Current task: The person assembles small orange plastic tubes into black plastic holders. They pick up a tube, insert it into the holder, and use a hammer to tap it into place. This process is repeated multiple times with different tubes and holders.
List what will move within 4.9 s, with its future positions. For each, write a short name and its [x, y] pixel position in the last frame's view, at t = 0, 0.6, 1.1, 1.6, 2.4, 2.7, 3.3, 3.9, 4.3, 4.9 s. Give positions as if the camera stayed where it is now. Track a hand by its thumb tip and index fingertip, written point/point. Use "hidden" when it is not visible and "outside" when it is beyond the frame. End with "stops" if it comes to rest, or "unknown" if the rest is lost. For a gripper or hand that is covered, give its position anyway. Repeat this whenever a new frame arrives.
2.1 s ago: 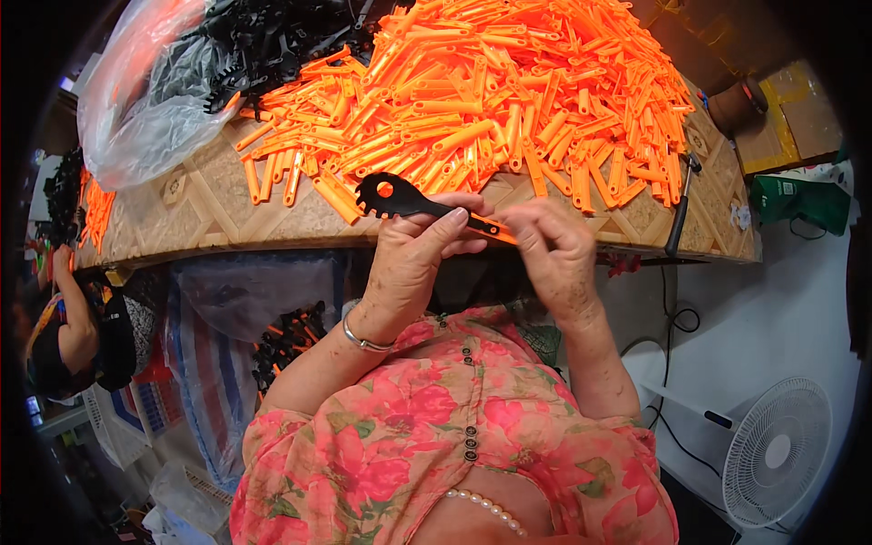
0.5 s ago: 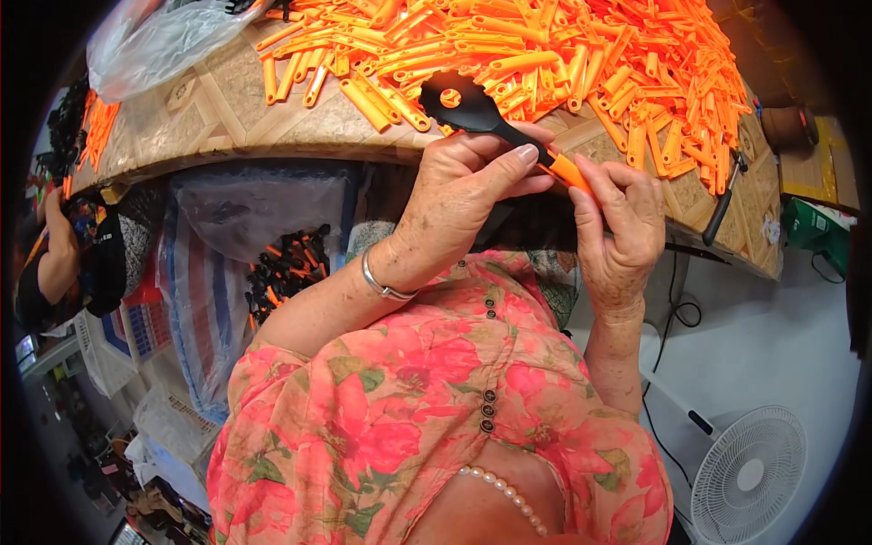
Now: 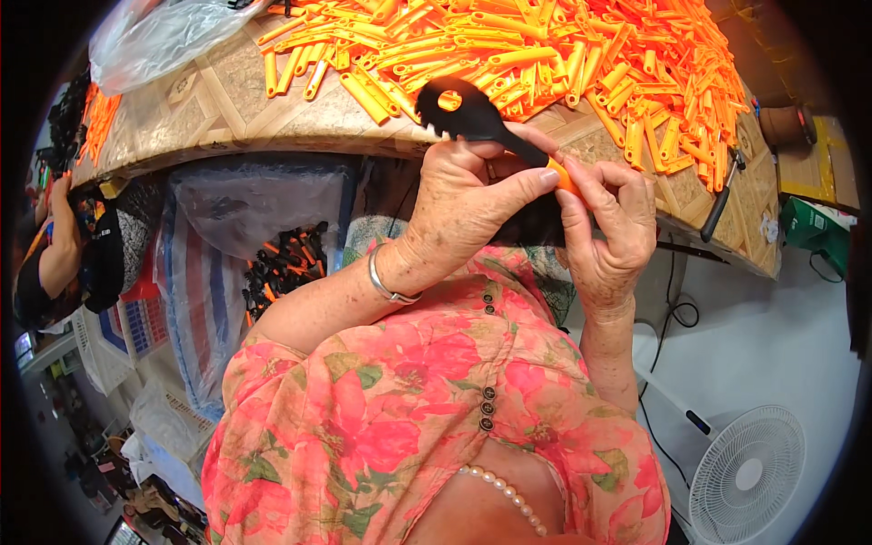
black plastic pasta-server head: [473, 117] [478, 119] [499, 255] [480, 258] [512, 224] [515, 225] [514, 222] [489, 226] [216, 246] hidden
orange plastic handle half: hidden [574, 206] [595, 255] [559, 234] hidden hidden hidden hidden hidden hidden
orange plastic handle half: [563, 177] [577, 202] [598, 249] [559, 228] [552, 140] [546, 134] [547, 132] [539, 126] [178, 247] hidden
small hammer with black grip: [722, 195] [722, 195] [722, 195] [722, 195] [735, 193] [650, 185] [594, 194] [656, 178] [706, 181] [669, 122]
left hand: [547, 177]/[553, 149] [545, 193]/[557, 163] [544, 206]/[577, 172] [539, 216]/[559, 245] [538, 178]/[548, 182] [539, 173]/[548, 183] [541, 169]/[547, 181] [513, 155]/[546, 153] [187, 246]/[193, 233] [315, 18]/outside
right hand: [563, 191]/[571, 158] [554, 203]/[565, 194] [598, 257]/[596, 245] [569, 236]/[568, 218] [723, 198]/[738, 184] [646, 241]/[659, 197] [604, 244]/[611, 192] [641, 203]/[654, 164] [690, 183]/[709, 161] [657, 157]/[674, 123]

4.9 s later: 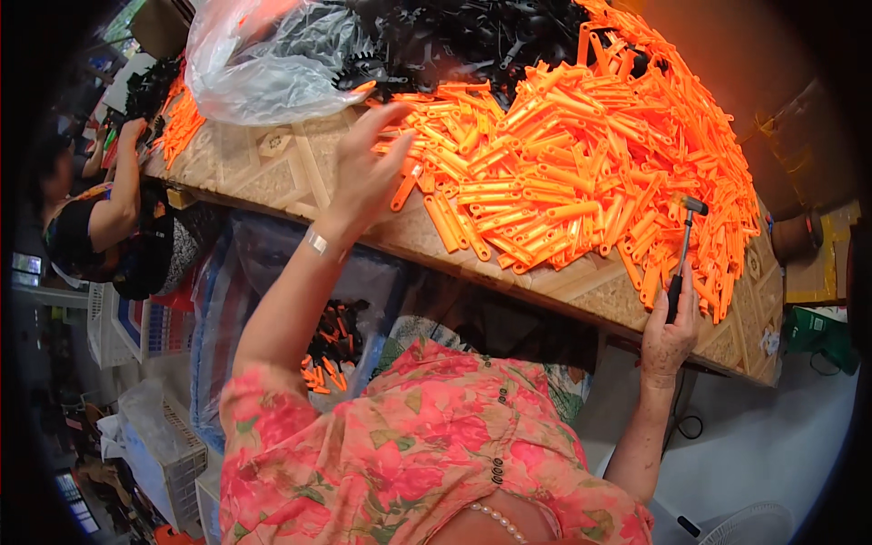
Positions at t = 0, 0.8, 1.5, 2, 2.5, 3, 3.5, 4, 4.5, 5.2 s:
small hammer with black grip: [680, 263] [664, 257] [662, 271] stops
black plastic pasta-server head: hidden [477, 55] [555, 224] [523, 246] [451, 231] [465, 237] [463, 235] [503, 235] [545, 266] [495, 236]
orange plastic handle half: hidden hidden hidden hidden hidden hidden [549, 231] [538, 289] [562, 335] [554, 291]
left hand: [408, 134]/[406, 106] [476, 67]/[467, 71] [524, 275]/[526, 266] [521, 300]/[509, 289] [487, 262]/[500, 254] [499, 271]/[512, 262] [498, 264]/[514, 256] [521, 281]/[535, 273] [548, 320]/[561, 316] [534, 269]/[546, 260]
right hand: [667, 293]/[685, 263] [654, 291]/[666, 262] [566, 258]/[569, 234] [557, 258]/[555, 249] [583, 223]/[593, 204] [542, 270]/[553, 242] [560, 248]/[571, 232] [546, 313]/[552, 287] [572, 307]/[567, 290] [564, 300]/[565, 280]

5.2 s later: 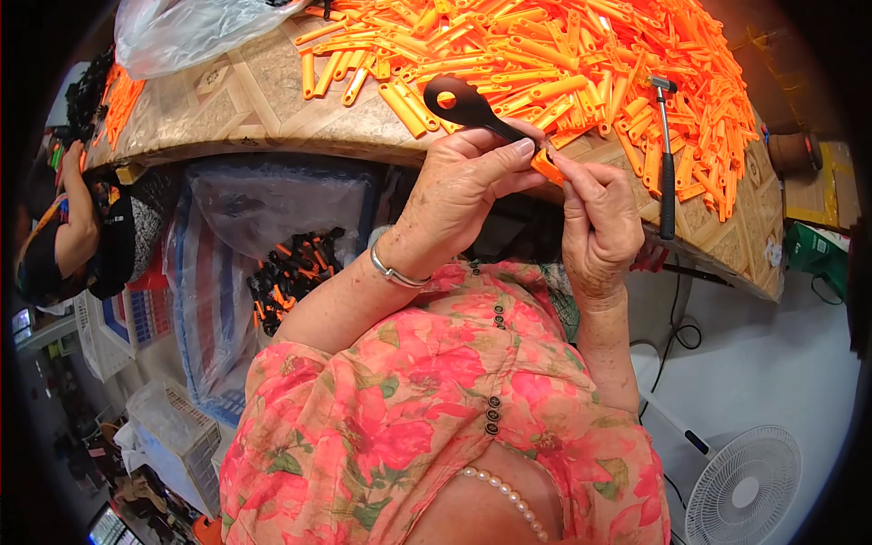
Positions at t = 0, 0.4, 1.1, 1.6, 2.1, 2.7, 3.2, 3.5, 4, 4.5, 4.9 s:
black plastic pasta-server head: [471, 109] [477, 123] [476, 125] [473, 134] [481, 142] [479, 136] [480, 142] [485, 139] [487, 148] [488, 128] [501, 148]
orange plastic handle half: [550, 169] [552, 178] [559, 188] [562, 186] [565, 191] [580, 204] [587, 214] [586, 216] [556, 209] [560, 200] [559, 223]
left hand: [524, 141]/[537, 134] [525, 146]/[539, 143] [525, 156]/[540, 149] [520, 157]/[536, 149] [530, 166]/[546, 157] [542, 178]/[556, 160] [554, 210]/[563, 177] [549, 214]/[549, 172] [539, 219]/[532, 204] [536, 192]/[542, 168] [548, 212]/[554, 189]
right hand: [563, 180]/[563, 154] [553, 192]/[557, 160] [573, 190]/[571, 170] [560, 196]/[564, 166] [561, 200]/[566, 170] [560, 196]/[569, 173] [559, 201]/[572, 190] [561, 202]/[572, 195] [555, 207]/[563, 209] [547, 194]/[553, 189] [562, 208]/[569, 206]

